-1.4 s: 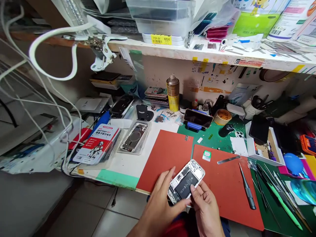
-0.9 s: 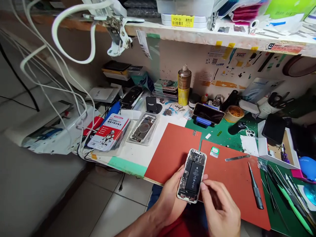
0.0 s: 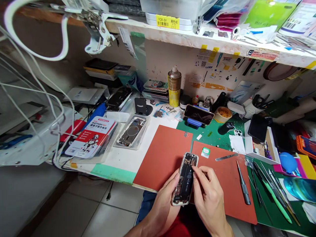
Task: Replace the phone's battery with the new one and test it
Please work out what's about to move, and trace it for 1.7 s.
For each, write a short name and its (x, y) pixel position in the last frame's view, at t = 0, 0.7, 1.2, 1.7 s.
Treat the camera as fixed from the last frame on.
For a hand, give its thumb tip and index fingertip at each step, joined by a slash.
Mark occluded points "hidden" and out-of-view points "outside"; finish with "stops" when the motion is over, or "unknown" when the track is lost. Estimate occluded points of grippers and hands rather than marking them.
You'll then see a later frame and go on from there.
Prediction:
opened white phone body: (185, 179) (182, 175) (163, 161) (164, 155)
black phone battery: (187, 182) (187, 183) (211, 192) (206, 192)
left hand: (181, 175)/(185, 166) (177, 169)/(183, 166) (160, 152)/(157, 148) (199, 181)/(201, 175)
right hand: (198, 178)/(192, 168) (195, 182)/(190, 177) (229, 210)/(217, 202) (218, 195)/(213, 196)

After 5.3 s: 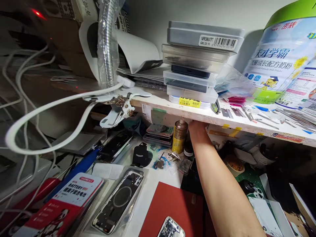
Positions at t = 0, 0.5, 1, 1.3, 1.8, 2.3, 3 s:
small white label sticker: hidden hidden (237, 210) outside outside outside outside

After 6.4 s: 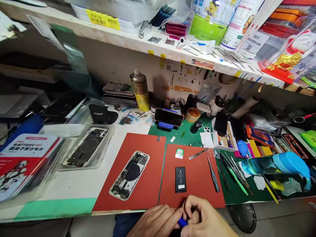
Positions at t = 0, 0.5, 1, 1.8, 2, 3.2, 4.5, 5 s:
blue marker pen: (183, 223) (209, 214) (218, 197) (201, 195) (202, 194) (215, 214) (232, 175) (260, 116)
blue marker cap: hidden (186, 221) (174, 219) (179, 210) (178, 210) (176, 208) (216, 154) hidden
left hand: (170, 233)/(180, 211) (184, 227)/(184, 227) (168, 222)/(171, 224) (172, 212)/(175, 208) (172, 212)/(175, 208) (171, 209)/(175, 208) (170, 204)/(172, 185) unknown
right hand: outside/(188, 221) (214, 195)/(207, 211) (231, 176)/(217, 191) (189, 188)/(186, 190) (189, 188)/(187, 190) (196, 209)/(197, 217) (229, 174)/(223, 172) (249, 111)/(254, 111)

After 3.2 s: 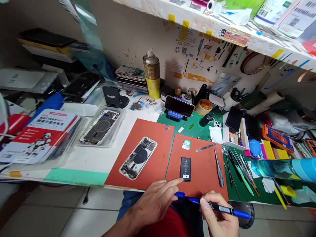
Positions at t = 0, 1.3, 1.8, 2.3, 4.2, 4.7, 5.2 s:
black phone battery: (186, 169) (186, 169) (186, 169) (186, 169) hidden hidden (200, 223)
red and white battery tin: (39, 137) (39, 137) (39, 137) (39, 137) (39, 137) (42, 132) (157, 171)
blue marker pen: (220, 208) (244, 173) (284, 115) hidden hidden hidden hidden
blue marker cap: (180, 195) (228, 149) hidden hidden hidden hidden hidden
left hand: (175, 195)/(179, 194) (174, 191)/(178, 174) unknown
right hand: (200, 200)/(201, 207) (240, 172)/(233, 169) (272, 108)/(278, 109) (263, 96)/(254, 101) unknown

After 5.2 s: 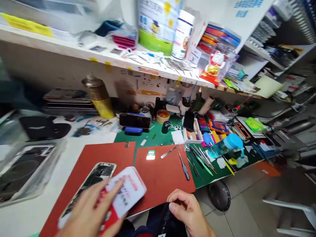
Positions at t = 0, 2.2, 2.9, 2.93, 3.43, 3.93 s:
black phone battery: (165, 223) hidden hidden hidden (197, 183) (180, 192)
red and white battery tin: (118, 196) (132, 200) (148, 189) stops
small white label sticker: hidden hidden hidden hidden (191, 191) (174, 201)
translucent battery sleeve with red logo: hidden (157, 191) (173, 217) (172, 218) (160, 219) (160, 219)
left hand: (112, 211)/(118, 183) (136, 212)/(125, 180) (181, 206)/(180, 212) (180, 207)/(178, 214) (165, 210)/(156, 220) (166, 212)/(165, 216)
right hand: (169, 206)/(167, 208) (177, 208)/(173, 214) (204, 231)/(204, 234) (203, 230)/(203, 233) (208, 177)/(206, 169) (189, 187)/(187, 182)

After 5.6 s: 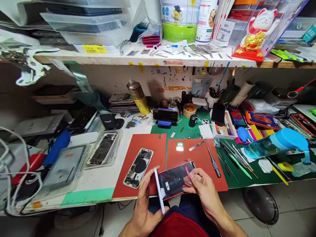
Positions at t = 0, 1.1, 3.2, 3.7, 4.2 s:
red and white battery tin: (162, 189) (177, 186) hidden hidden (50, 160)
left hand: (162, 204)/(147, 176) (175, 205)/(169, 177) unknown
right hand: (191, 171)/(189, 177) (175, 198)/(166, 185) (224, 121)/(228, 122) (231, 111)/(237, 109) (209, 128)/(222, 118)

